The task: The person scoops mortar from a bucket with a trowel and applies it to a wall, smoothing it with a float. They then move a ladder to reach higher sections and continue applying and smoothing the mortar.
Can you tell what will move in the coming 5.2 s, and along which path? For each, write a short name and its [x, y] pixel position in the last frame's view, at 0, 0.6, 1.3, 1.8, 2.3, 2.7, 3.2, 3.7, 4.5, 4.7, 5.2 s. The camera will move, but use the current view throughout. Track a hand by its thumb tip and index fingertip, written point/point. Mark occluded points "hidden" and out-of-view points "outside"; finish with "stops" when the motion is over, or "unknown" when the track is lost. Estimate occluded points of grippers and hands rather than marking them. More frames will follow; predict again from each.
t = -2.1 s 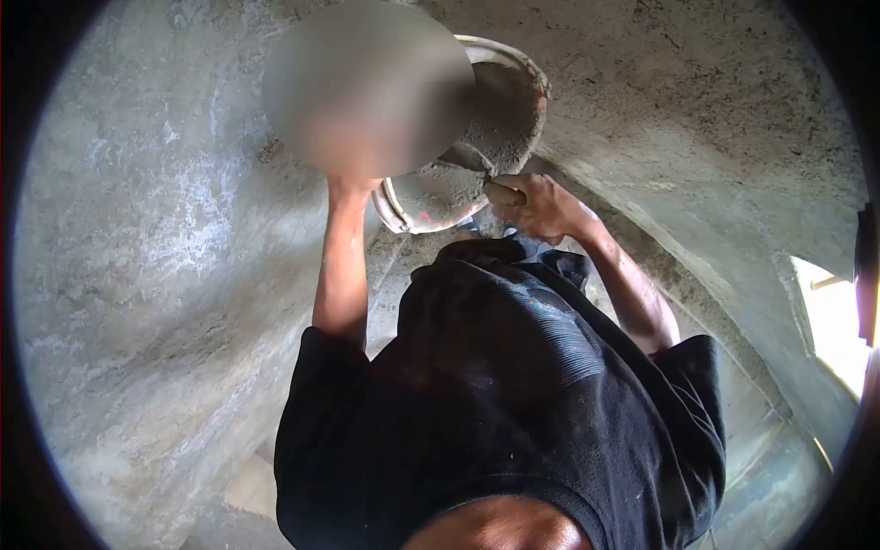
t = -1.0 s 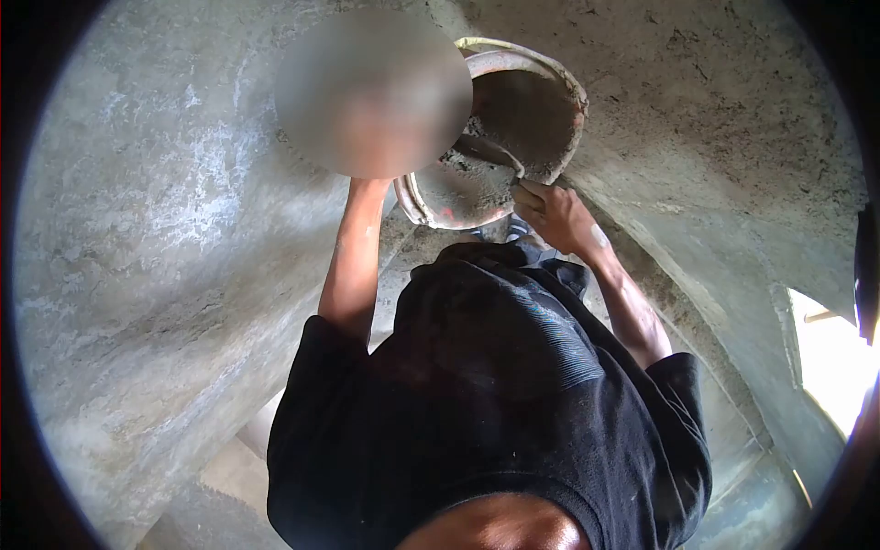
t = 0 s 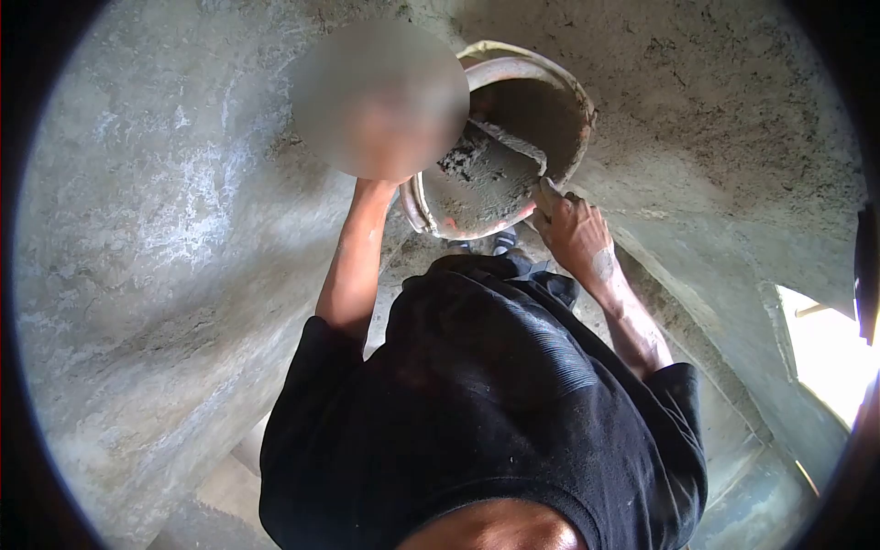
mortar bucket with wire handle: [495, 143] [473, 139] [464, 144] [443, 155] [426, 155] [397, 141] [382, 200] [413, 215] [467, 198] [440, 193] [437, 207]
pointed trowel with wooden handle: [536, 165] [519, 180] [502, 144] [465, 199] [460, 229] [485, 196] [531, 113] hidden hidden [604, 182] [482, 188]
left hand: [436, 125]/[430, 118] [422, 121]/[415, 114] [417, 123]/[413, 108] [397, 106]/[396, 91] [389, 109]/[378, 108] [331, 133]/[324, 128] [348, 183]/[342, 175] [373, 202]/[366, 195] [415, 179]/[406, 165] [379, 185]/[373, 173] [367, 189]/[360, 174]
right hand: [541, 216]/[551, 203] [543, 223]/[550, 198] [519, 160]/[531, 142] [496, 209]/[493, 198] [498, 249]/[482, 220] [509, 228]/[509, 199] [554, 190]/[561, 141] unknown

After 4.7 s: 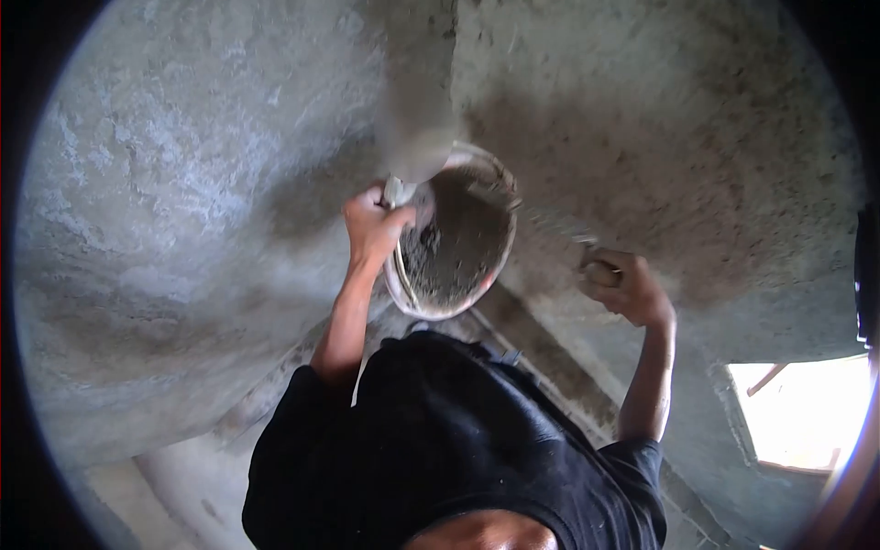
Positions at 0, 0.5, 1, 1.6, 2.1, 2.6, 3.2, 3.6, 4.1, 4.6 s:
mortar bucket with wire handle: [450, 231] [452, 228] [430, 216] [388, 224] [410, 239] [439, 240] [436, 226] [443, 218] [406, 186] [394, 224]
pointed trowel with wooden handle: [571, 236] [473, 250] [445, 278] [596, 46] outside [741, 33] [480, 236] [432, 250] [444, 244] [601, 6]
left hand: [407, 211]/[404, 202] [410, 198]/[408, 187] [388, 175]/[388, 166] [349, 202]/[345, 199] [378, 213]/[375, 210] [405, 213]/[400, 204] [387, 206]/[385, 196] [385, 220]/[382, 193] [342, 173]/[333, 156] [352, 210]/[346, 203]
right hand: [589, 286]/[589, 267] [501, 267]/[492, 251] [465, 307]/[464, 279] [603, 96]/[602, 88] outside [768, 66]/[739, 52] [512, 265]/[511, 247] [465, 274]/[458, 252] [460, 278]/[468, 246] [610, 35]/[609, 40]

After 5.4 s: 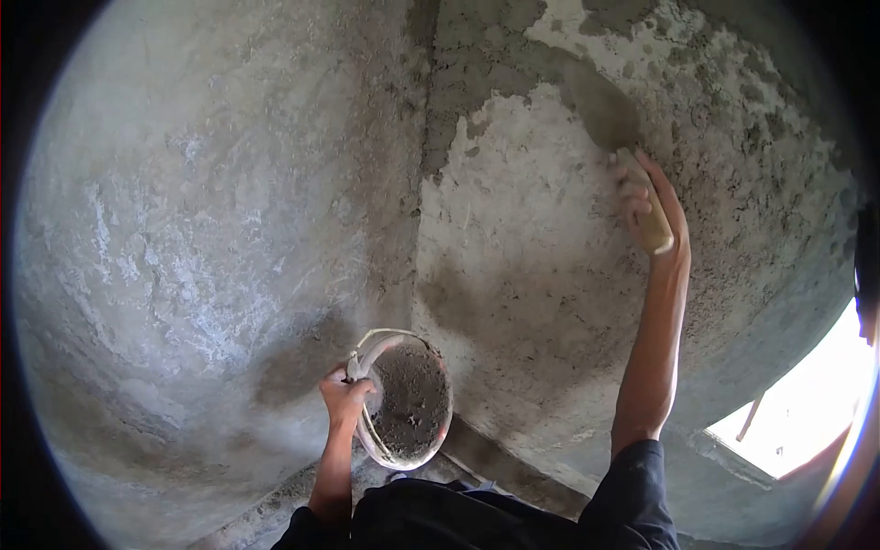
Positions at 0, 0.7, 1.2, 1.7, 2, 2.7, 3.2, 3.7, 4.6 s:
mortar bucket with wire handle: [404, 400] [406, 383] [420, 378] [395, 363] [381, 391] [405, 406] [374, 411] [371, 419] [419, 471]
pointed trowel with wooden handle: [617, 146] [447, 385] [402, 403] [458, 368] [561, 225] [673, 141] [501, 340] [484, 425] [451, 437]
left hand: [369, 384]/[365, 375] [369, 374]/[364, 363] [380, 387]/[376, 365] [342, 352]/[338, 343] [362, 377]/[358, 370] [371, 389]/[368, 379] [359, 399]/[353, 391] [358, 413]/[343, 407] [416, 486]/[402, 486]
right hand: [646, 159]/[622, 158] [477, 406]/[477, 396] [428, 424]/[430, 411] [471, 399]/[474, 376] [564, 267]/[557, 252] [705, 160]/[678, 146] [503, 368]/[505, 362] [494, 445]/[496, 437] [455, 447]/[459, 441]

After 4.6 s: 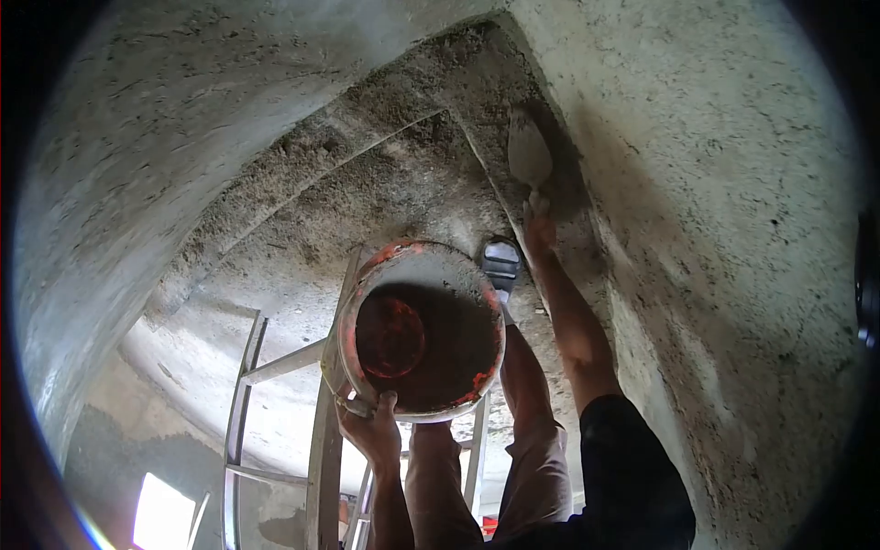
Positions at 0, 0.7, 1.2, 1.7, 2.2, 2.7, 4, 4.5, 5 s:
mortar bucket with wire handle: [419, 331] [396, 312] [384, 462] outside hidden hidden hidden hidden hidden
pointed trowel with wooden handle: [532, 180] [506, 90] [617, 234] hidden hidden hidden hidden hidden hidden
left hand: [391, 399]/[360, 380] [369, 391]/[331, 369] [339, 496]/[298, 481] outside unknown
right hand: [528, 209]/[542, 199] [498, 115]/[515, 116] [576, 353]/[650, 270] unknown

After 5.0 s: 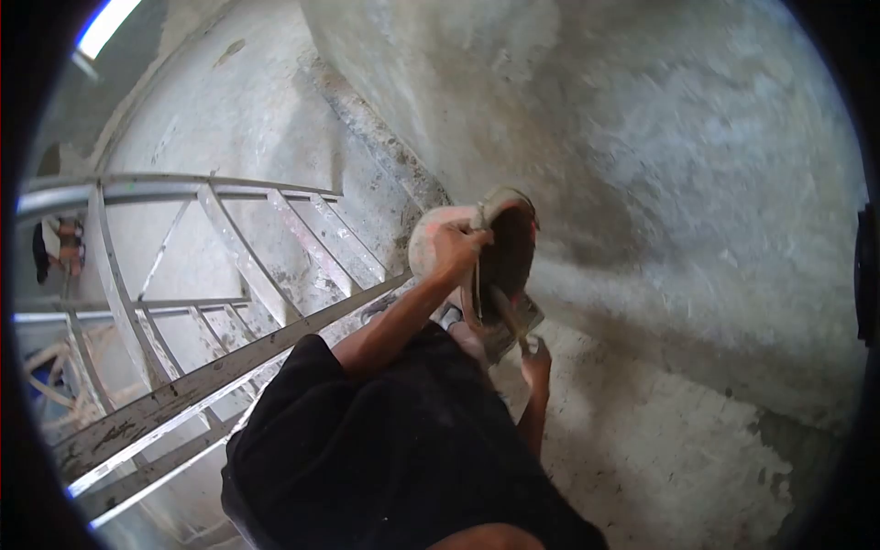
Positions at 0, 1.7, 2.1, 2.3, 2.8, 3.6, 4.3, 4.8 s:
mortar bucket with wire handle: [481, 261] [411, 82] [427, 132] [440, 178] [430, 163] [413, 208] [665, 9] hidden
pointed trowel with wooden handle: [520, 330] hidden [387, 140] [408, 187] [395, 167] [361, 174] outside hidden
aluminium stepladder: [179, 323] [144, 411] [178, 416] [173, 363] [199, 369] stops
left hand: [486, 237]/[484, 237] [392, 60]/[396, 60] [425, 111]/[437, 109] [455, 155]/[479, 155] [486, 145]/[491, 151] [453, 171]/[463, 178] unknown
right hand: [522, 339]/[531, 336] [370, 215]/[367, 216] [345, 313]/[343, 315] [385, 302]/[385, 311] [385, 232]/[393, 235] [367, 251]/[372, 267] [326, 351]/[328, 362] [296, 326]/[300, 340]

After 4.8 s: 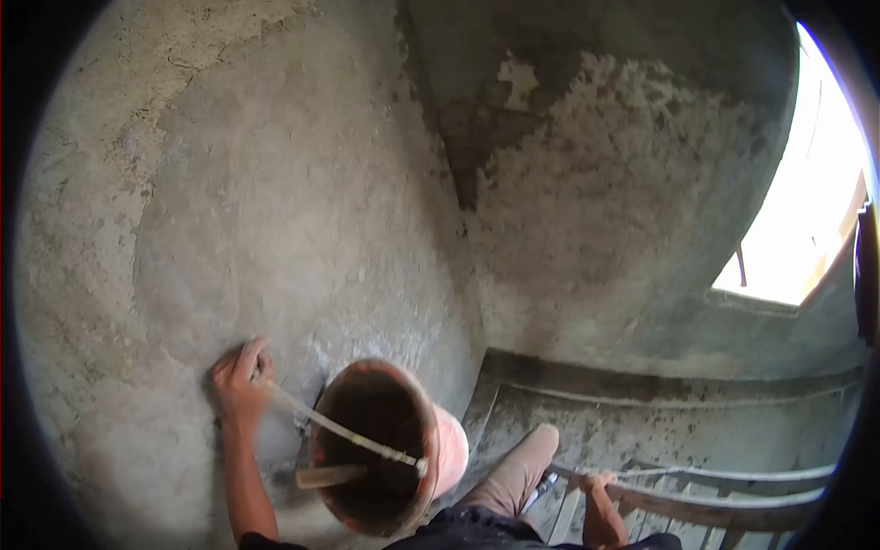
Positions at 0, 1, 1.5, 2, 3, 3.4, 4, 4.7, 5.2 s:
mortar bucket with wire handle: [381, 447] [354, 435] hidden hidden [333, 305] [331, 290] [335, 283] [329, 289] [317, 291]
pointed trowel with wooden handle: [351, 473] [321, 470] hidden hidden [295, 313] [297, 296] [303, 289] [299, 295] [287, 298]
rectangular plastering float: hidden hidden hidden hidden [529, 66] [527, 119] [499, 129] [511, 189] [508, 73]
left hand: [258, 355]/[262, 341] [282, 364]/[278, 346] unknown
right hand: [578, 484]/[586, 477] [565, 286]/[569, 274] unknown

